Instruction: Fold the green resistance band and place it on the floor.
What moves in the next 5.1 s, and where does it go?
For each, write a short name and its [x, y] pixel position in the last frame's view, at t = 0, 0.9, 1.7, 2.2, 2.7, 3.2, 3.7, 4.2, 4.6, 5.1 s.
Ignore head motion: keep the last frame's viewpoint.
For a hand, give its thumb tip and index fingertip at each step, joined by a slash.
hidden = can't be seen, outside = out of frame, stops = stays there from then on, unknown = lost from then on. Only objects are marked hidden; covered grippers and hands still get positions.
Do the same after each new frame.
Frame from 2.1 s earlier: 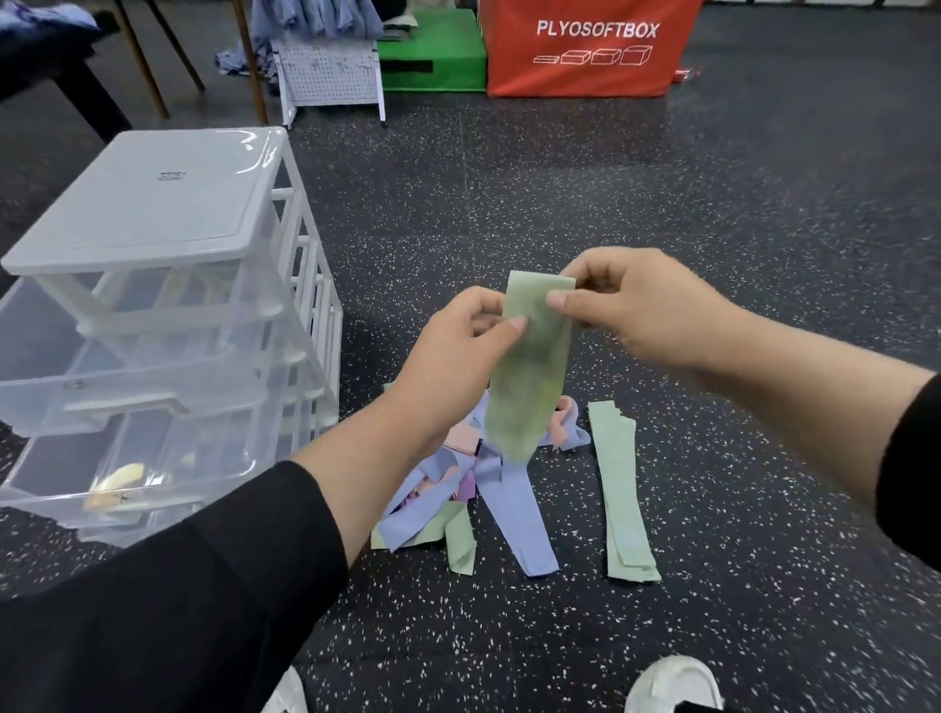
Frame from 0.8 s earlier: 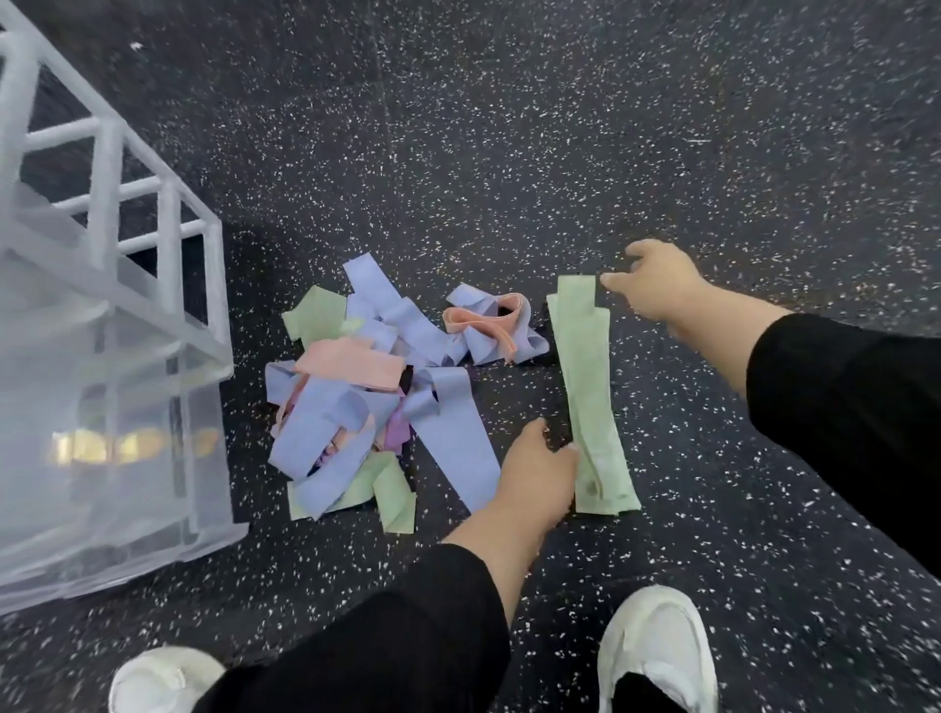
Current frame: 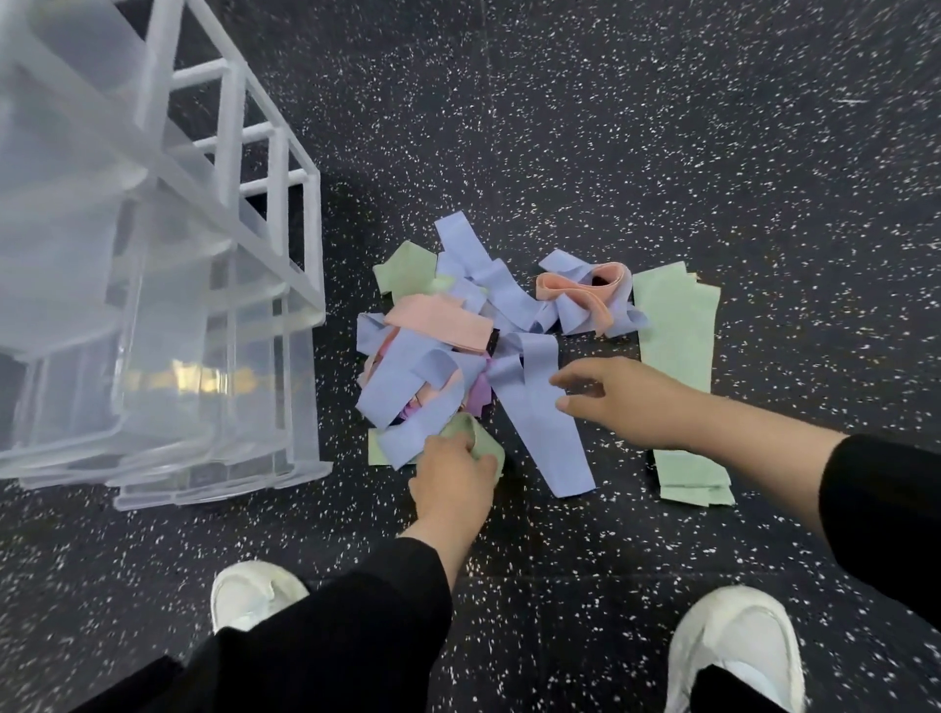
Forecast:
green resistance band: [468, 438] [607, 319] [630, 301] [690, 342] [671, 389] stops
green resistance band: [409, 272] [409, 272] [409, 272] [409, 272] [409, 272] [407, 264] [424, 235] [496, 138] [517, 228] [520, 263]
left hand: [483, 460]/[476, 468] [549, 285]/[554, 261] [615, 206]/[632, 205] [668, 218]/[673, 219] [513, 298]/[506, 287] [416, 296]/[412, 281] [387, 189]/[402, 169] [425, 79]/[442, 32] [449, 155]/[463, 112] [444, 214]/[459, 176]
right hand: [557, 400]/[551, 380] [617, 287]/[604, 312] [629, 325]/[613, 326] [710, 351]/[703, 346] [609, 312]/[601, 297] [499, 276]/[496, 275] [516, 281]/[509, 282] [518, 184]/[557, 101] [559, 191]/[572, 222] [566, 196]/[562, 224]

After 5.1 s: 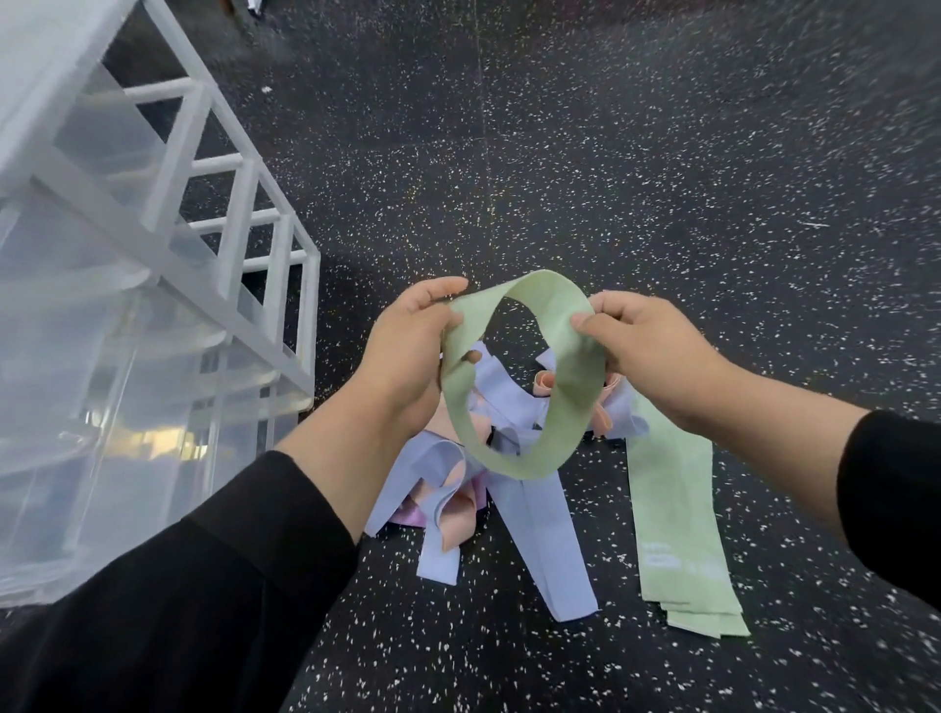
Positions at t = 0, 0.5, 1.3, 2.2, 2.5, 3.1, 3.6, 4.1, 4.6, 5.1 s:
green resistance band: [525, 370] [506, 324] [524, 309] [651, 282] [717, 382] [677, 470] stops
blue resistance band: hidden hidden hidden hidden hidden hidden hidden hidden [445, 433] [495, 410]
pile of blue, pink and purple bands: [473, 463] [473, 463] [473, 463] [473, 463] [473, 463] [473, 463] [444, 449] [439, 448] [429, 409] [450, 406]
left hand: [453, 325]/[470, 291] [491, 293]/[502, 262] [519, 255]/[509, 296] [614, 127]/[653, 125] [704, 260]/[712, 254] [574, 362]/[573, 356] [425, 507]/[393, 440] [404, 487]/[392, 465] [372, 356]/[381, 360] [388, 427]/[380, 409]
right hand: [576, 317]/[572, 342] [530, 336]/[528, 335] [522, 307]/[519, 282] [647, 326]/[628, 325] [728, 439]/[717, 427] [697, 493]/[701, 462] [526, 458]/[522, 440] [467, 502]/[469, 489] [486, 382]/[477, 381] [525, 420]/[531, 396]

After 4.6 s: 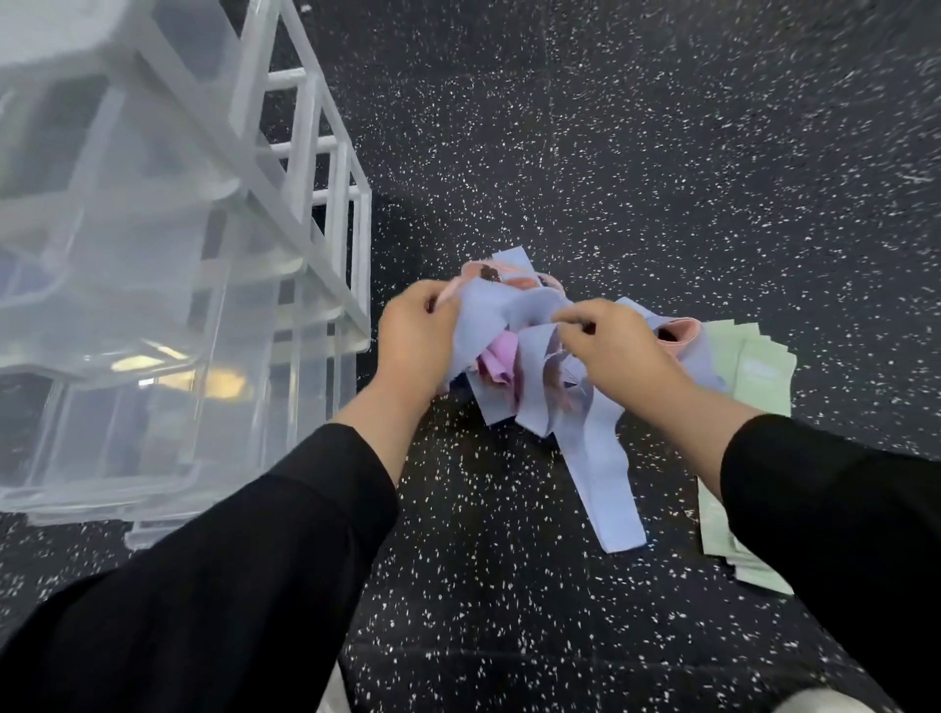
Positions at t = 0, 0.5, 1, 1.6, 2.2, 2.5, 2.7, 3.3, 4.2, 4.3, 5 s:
green resistance band: [762, 394] [762, 394] [762, 394] [762, 394] [762, 394] [762, 394] [762, 394] [762, 394] [762, 394] [762, 394] [777, 437]
blue resistance band: [535, 375] [578, 357] [577, 356] [554, 391] stops
pile of blue, pink and purple bands: [515, 350] [524, 352] [527, 343] [522, 335] [510, 344] [516, 345] [508, 349] [505, 372] [516, 351] stops
left hand: [454, 292]/[461, 298] [457, 370]/[446, 352] [538, 431]/[541, 388] [510, 395]/[504, 338] [459, 373]/[444, 338] [499, 359]/[498, 327] [501, 382]/[502, 378] [550, 454]/[538, 428] [694, 422]/[685, 398] [703, 421]/[696, 400] [739, 436]/[720, 407]
right hand: [570, 327]/[557, 326] [601, 371]/[605, 347] [573, 417]/[578, 403] [548, 402]/[549, 405] [594, 392]/[581, 397] [592, 394]/[582, 404] [585, 404]/[579, 427] [605, 416]/[596, 438] [780, 391]/[777, 347] [779, 384]/[777, 337] [794, 340]/[776, 339]

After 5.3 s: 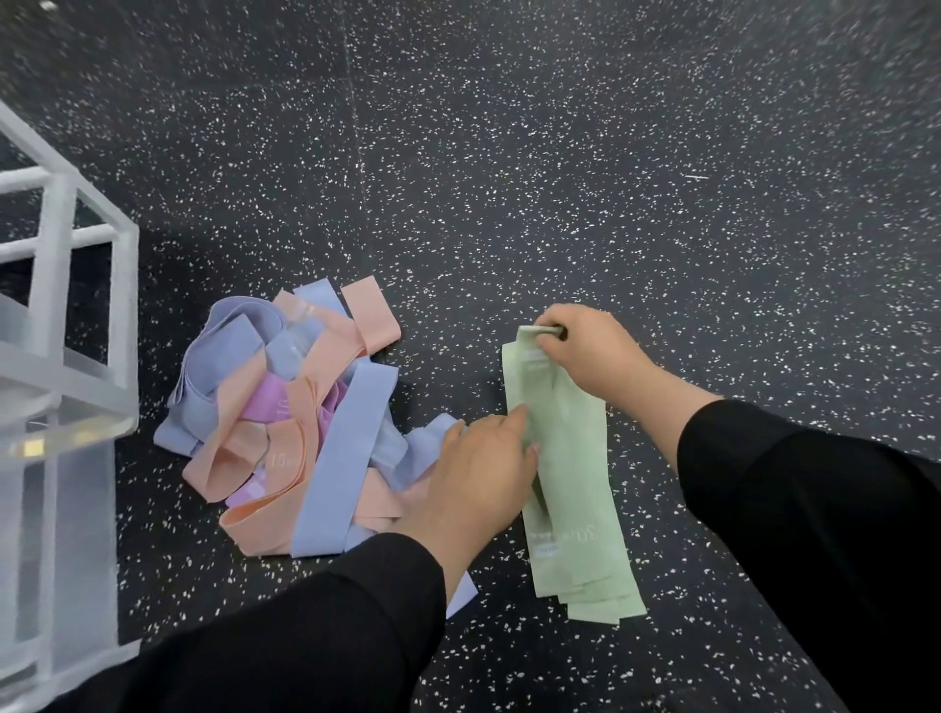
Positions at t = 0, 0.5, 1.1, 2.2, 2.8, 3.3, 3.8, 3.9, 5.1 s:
green resistance band: [566, 456] [566, 459] [544, 408] [494, 403] [484, 414] hidden hidden hidden hidden
stack of green resistance bands: [568, 470] [566, 474] [573, 460] [501, 419] [489, 422] [519, 416] [539, 426] [541, 424] [519, 398]
left hand: [533, 440]/[522, 406] [516, 442]/[512, 434] [540, 356]/[537, 356] [465, 334]/[487, 329] [473, 361]/[492, 352] [515, 373]/[519, 359] [532, 363]/[512, 339] [533, 361]/[529, 351] [514, 344]/[526, 334]
right hand: [548, 337]/[537, 341] [525, 362]/[515, 345] [545, 348]/[534, 339] [560, 312]/[553, 308] [552, 360]/[540, 365] [530, 341]/[521, 343] [542, 364]/[521, 351] [543, 353]/[521, 337] [561, 353]/[561, 351]

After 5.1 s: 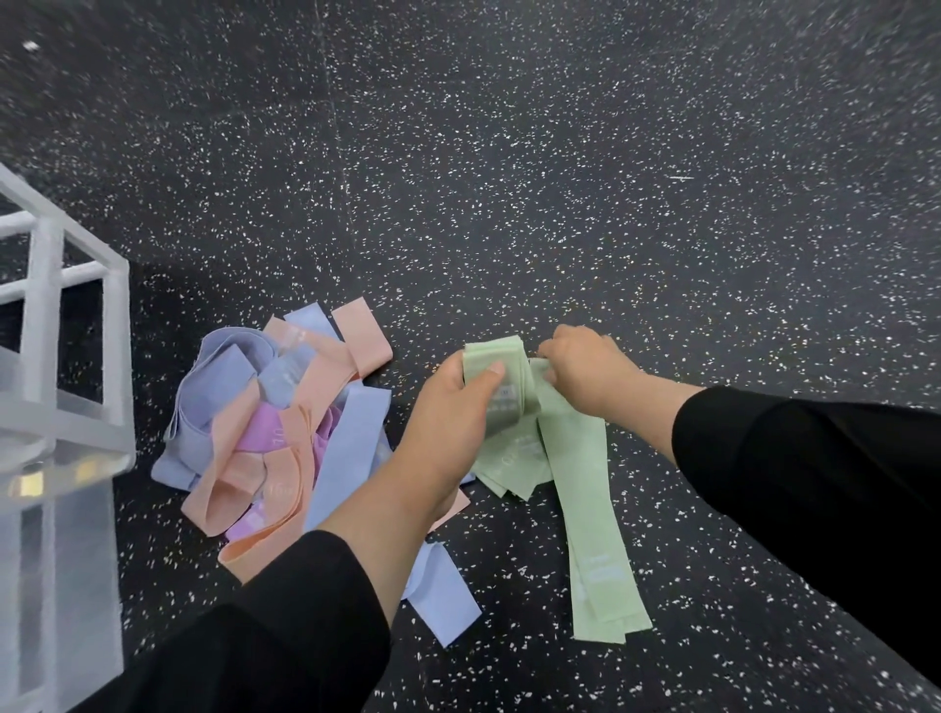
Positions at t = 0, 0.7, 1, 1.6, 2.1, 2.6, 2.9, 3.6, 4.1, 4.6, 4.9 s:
stack of green resistance bands: [507, 419] [541, 431] [554, 425] [516, 388] [507, 396] [506, 407] [505, 408] [537, 327] [542, 280] [596, 245] [567, 23]
left hand: [500, 365]/[512, 353] [531, 361]/[527, 366] [524, 359]/[524, 362] [483, 330]/[494, 343] [483, 345]/[496, 361] [483, 352]/[493, 369] [487, 349]/[498, 365] [479, 239]/[495, 251] [492, 195]/[502, 226] [527, 144]/[535, 195] [513, 70]/[527, 109]
right hand: [552, 365]/[552, 362] [535, 326]/[522, 353] [534, 361]/[530, 354] [577, 377]/[579, 377] [566, 379]/[549, 367] [564, 387]/[558, 384] [563, 383]/[560, 369] [554, 284]/[545, 274] [541, 202]/[499, 164] [525, 131]/[475, 113] [521, 141]/[487, 142]

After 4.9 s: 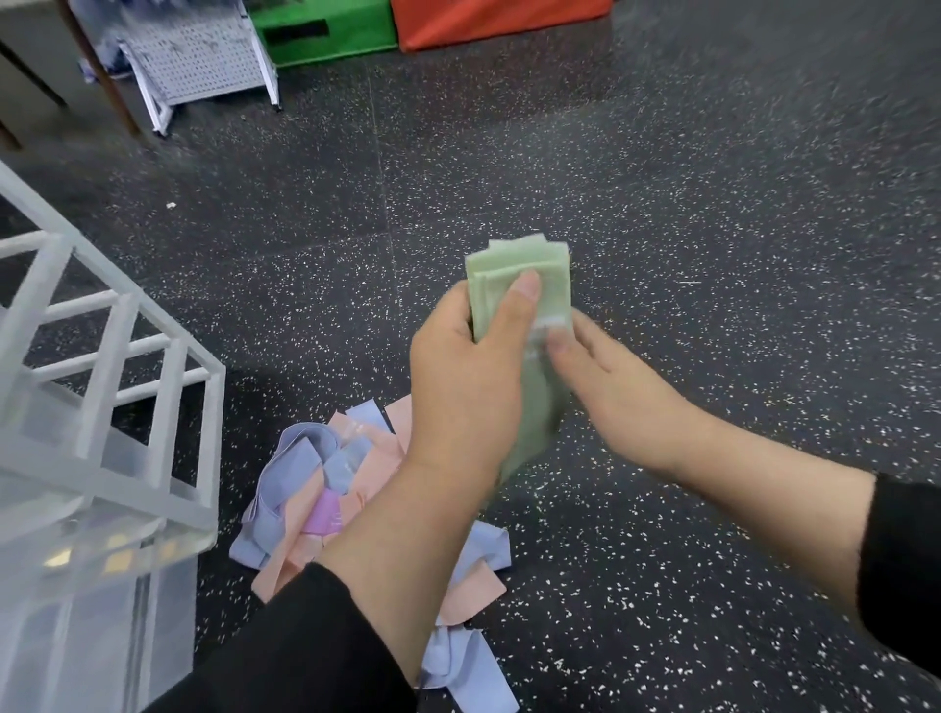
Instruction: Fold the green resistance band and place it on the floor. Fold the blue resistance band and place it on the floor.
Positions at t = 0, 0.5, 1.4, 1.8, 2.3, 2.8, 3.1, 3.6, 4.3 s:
stack of green resistance bands: [526, 353] [560, 367] [643, 481] [628, 490] [588, 483] stops
blue resistance band: [400, 541] [400, 541] [400, 541] [400, 541] [400, 541] [364, 550] [296, 552] hidden hidden
left hand: [522, 280]/[533, 300] [506, 223]/[537, 240] [576, 384]/[542, 395] [622, 528]/[611, 494] [401, 573]/[403, 540] [390, 623]/[390, 574] [347, 548]/[323, 497] outside outside
right hand: [529, 322]/[509, 309] [530, 408]/[528, 381] [640, 504]/[646, 470] [637, 512]/[632, 474] [458, 542]/[454, 509] [425, 496]/[431, 514] [373, 487]/[365, 502] [4, 562]/outside [380, 689]/[377, 696]

